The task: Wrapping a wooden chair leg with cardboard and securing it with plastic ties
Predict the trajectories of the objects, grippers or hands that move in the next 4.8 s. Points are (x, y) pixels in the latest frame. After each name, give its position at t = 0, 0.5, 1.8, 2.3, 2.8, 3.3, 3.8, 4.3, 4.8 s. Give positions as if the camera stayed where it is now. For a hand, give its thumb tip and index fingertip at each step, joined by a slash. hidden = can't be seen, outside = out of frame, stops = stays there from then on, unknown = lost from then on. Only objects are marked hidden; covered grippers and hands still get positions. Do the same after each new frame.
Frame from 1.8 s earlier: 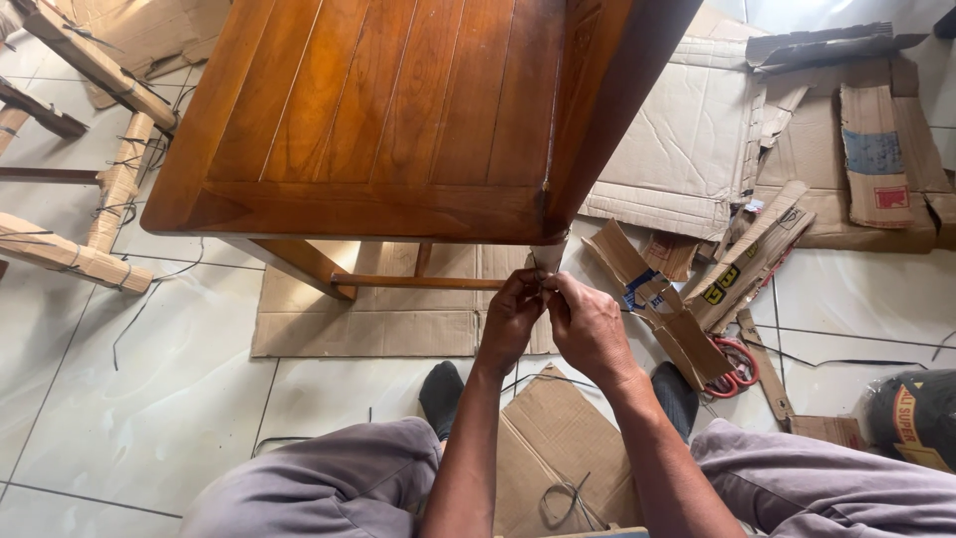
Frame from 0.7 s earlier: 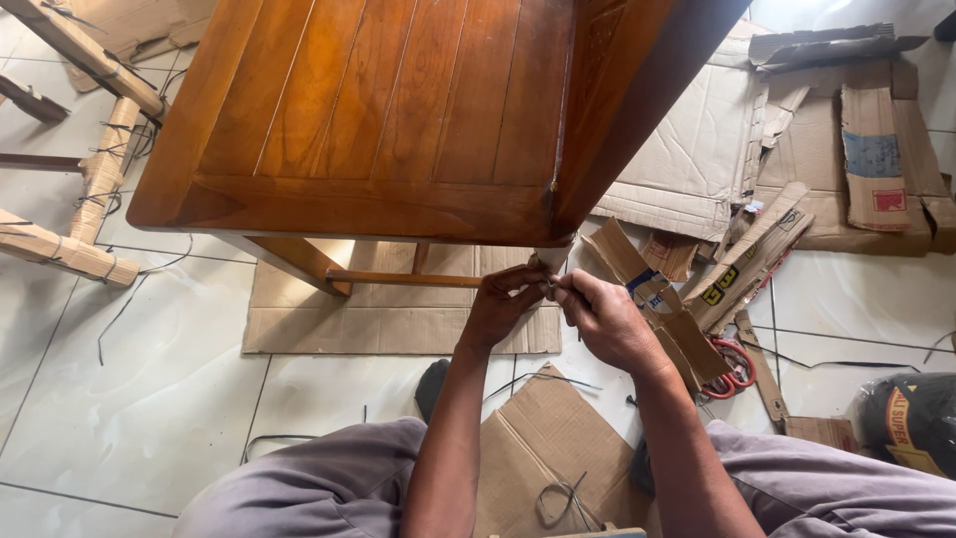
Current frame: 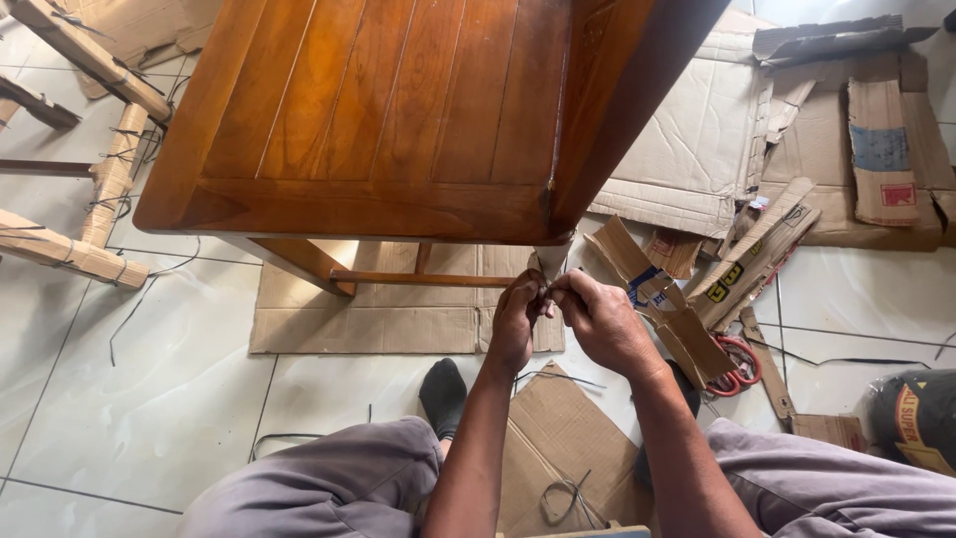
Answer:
black plastic tie: (545, 284) (548, 285) (548, 257) (555, 253) (557, 242) (555, 241) (553, 246) (552, 248) (556, 267)
left hand: (537, 287)/(544, 292) (544, 287)/(538, 292) (493, 250)/(503, 268) (528, 259)/(542, 277) (547, 245)/(552, 262) (542, 251)/(551, 258) (526, 247)/(543, 257) (512, 240)/(527, 255) (524, 263)/(545, 278)
right hand: (556, 299)/(555, 301) (558, 303)/(557, 301) (579, 244)/(579, 245) (579, 243)/(579, 243) (580, 235)/(577, 238) (579, 229)/(572, 231) (586, 254)/(580, 249) (587, 257)/(579, 254) (558, 272)/(550, 258)

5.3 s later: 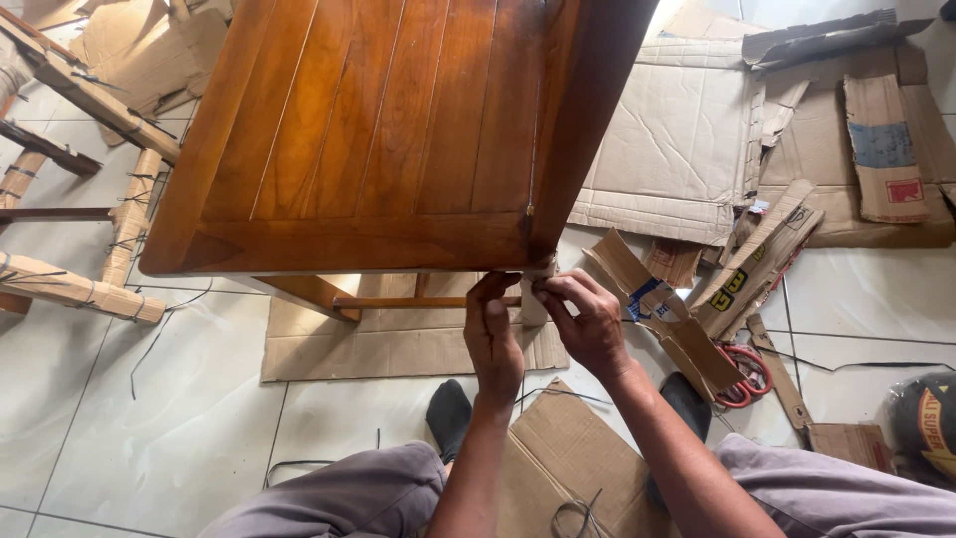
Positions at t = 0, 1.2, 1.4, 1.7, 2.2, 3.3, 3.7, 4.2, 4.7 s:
left hand: (496, 299)/(513, 280) (538, 286)/(539, 285) (537, 284)/(540, 282) (536, 284)/(540, 283) (533, 287)/(535, 286) (520, 284)/(527, 289) (514, 280)/(524, 289) (531, 283)/(525, 286) (535, 283)/(533, 294)
right hand: (538, 291)/(538, 286) (549, 286)/(549, 283) (547, 287)/(544, 282) (550, 287)/(547, 284) (543, 298)/(538, 292) (545, 291)/(546, 289) (566, 280)/(567, 280) (586, 271)/(590, 274) (586, 262)/(590, 268)

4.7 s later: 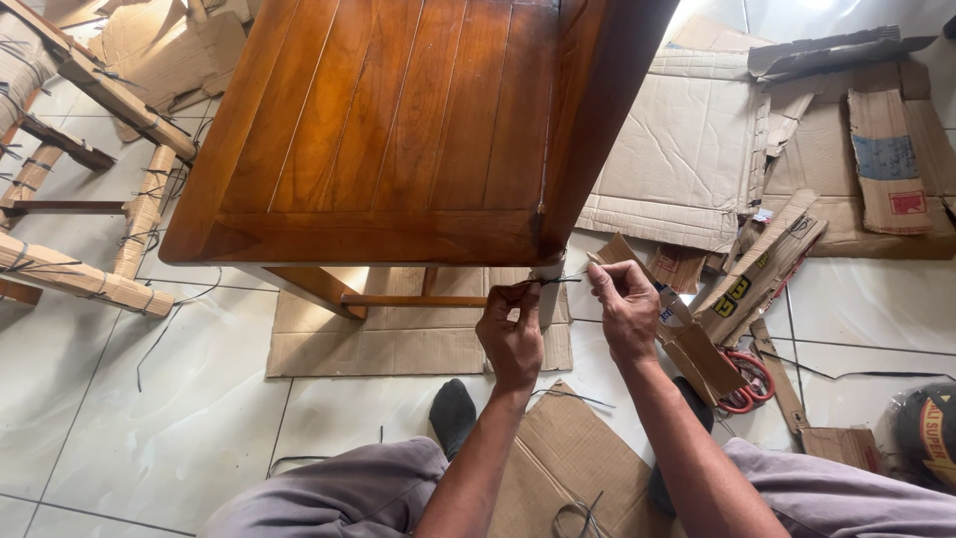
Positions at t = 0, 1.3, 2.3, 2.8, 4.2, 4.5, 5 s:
black plastic tie: hidden hidden hidden hidden (363, 486) (363, 486) (352, 512)
left hand: (539, 286)/(536, 296) (506, 347)/(504, 346) (516, 402)/(519, 401) (490, 392)/(493, 394) (403, 489)/(405, 485) (352, 532)/(343, 524) (364, 520)/(366, 520)
right hand: (589, 266)/(593, 272) (594, 360)/(593, 362) (544, 415)/(540, 407) (507, 412)/(505, 406) (452, 453)/(452, 444) (445, 464)/(445, 454) (441, 475)/(441, 465)

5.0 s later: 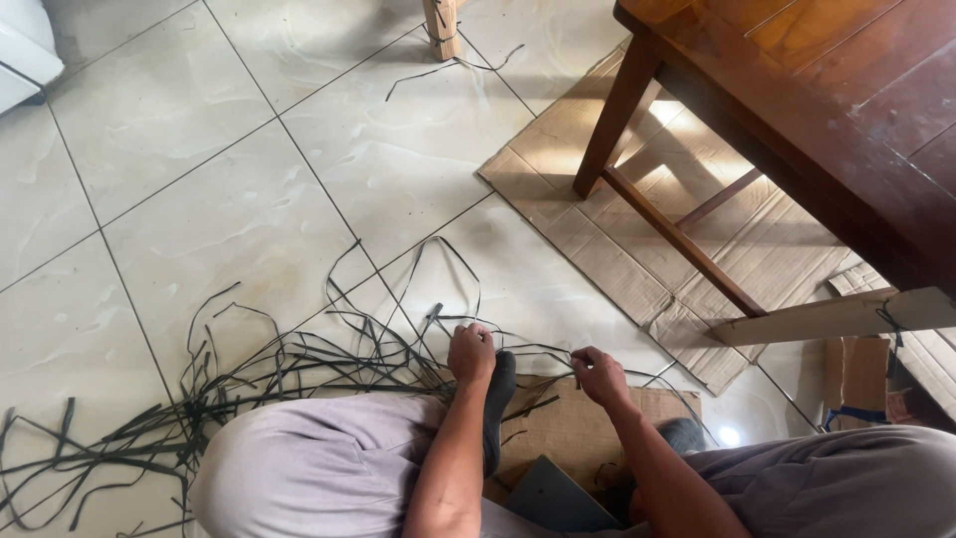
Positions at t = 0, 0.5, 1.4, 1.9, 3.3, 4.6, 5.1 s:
black plastic tie: (481, 323) (517, 272) (736, 324) (798, 400) (852, 361) (815, 357) (817, 357)
left hand: (486, 336)/(485, 337) (522, 270)/(517, 267) (754, 327)/(750, 326) (817, 373)/(812, 376) (811, 301)/(820, 286) (815, 349)/(809, 344) (819, 349)/(814, 343)
right hand: (571, 364)/(570, 358) (584, 337)/(581, 332) (745, 363)/(733, 362) (831, 453)/(824, 457) (872, 353)/(871, 351) (838, 370)/(821, 367) (823, 366)/(809, 370)

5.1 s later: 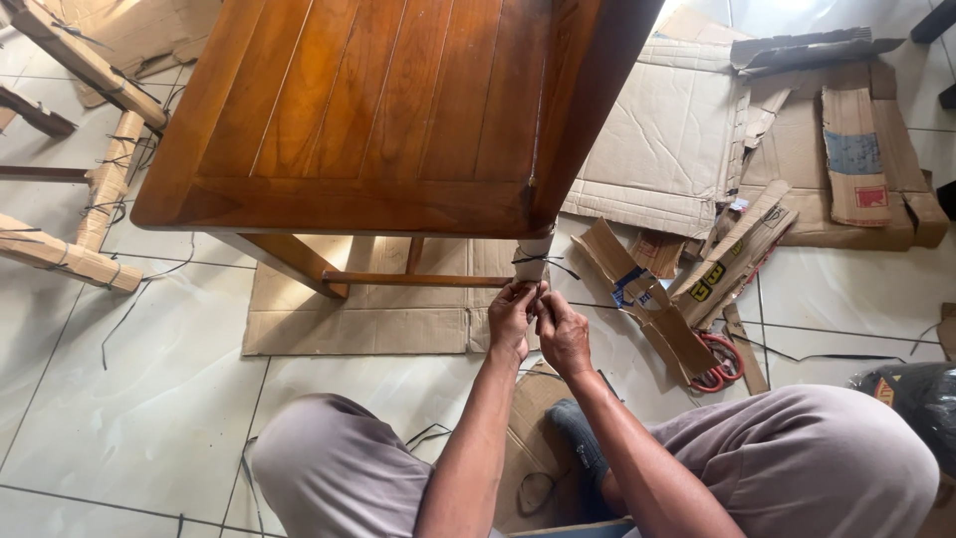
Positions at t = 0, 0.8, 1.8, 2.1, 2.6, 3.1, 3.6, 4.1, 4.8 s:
left hand: (536, 285)/(530, 283) (542, 289)/(534, 292) (534, 315)/(538, 303) (529, 310)/(529, 297) (534, 307)/(531, 301) (530, 292)/(527, 294) (529, 289)/(526, 292) (535, 294)/(530, 287) (527, 296)/(526, 296)
right hand: (538, 303)/(533, 313) (537, 312)/(530, 318) (530, 293)/(533, 292) (529, 294)/(533, 294) (538, 297)/(536, 291) (537, 298)/(534, 294) (539, 298)/(539, 289) (539, 297)/(533, 290) (552, 286)/(551, 284)

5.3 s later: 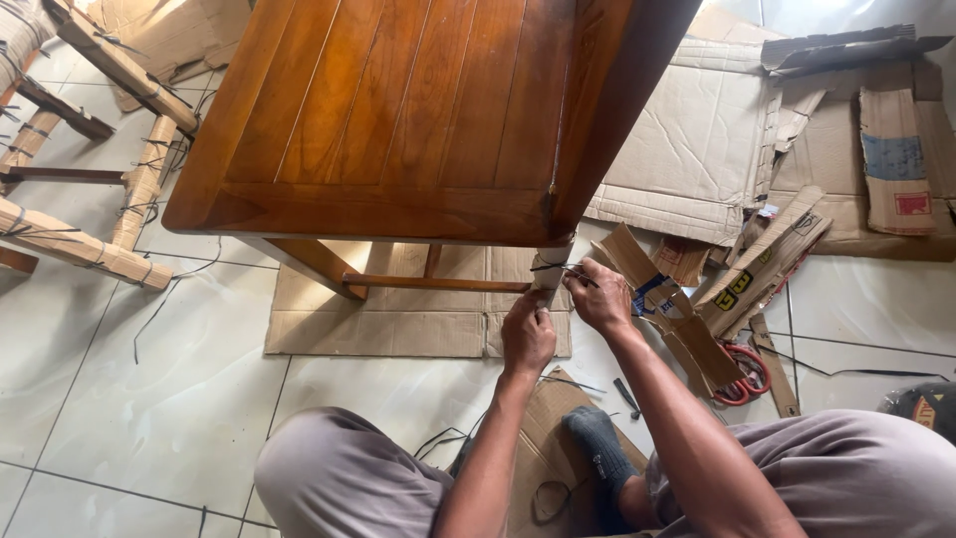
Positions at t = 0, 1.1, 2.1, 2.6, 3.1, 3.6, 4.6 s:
left hand: (543, 307)/(548, 297) (541, 309)/(552, 301) (546, 295)/(559, 284) (550, 290)/(565, 278) (547, 284)/(560, 281) (543, 286)/(561, 279) (552, 293)/(549, 292)
right hand: (566, 283)/(571, 280) (563, 297)/(562, 286) (555, 290)/(552, 285) (559, 288)/(557, 282) (561, 285)/(559, 282) (563, 283)/(566, 282) (561, 292)/(556, 285)

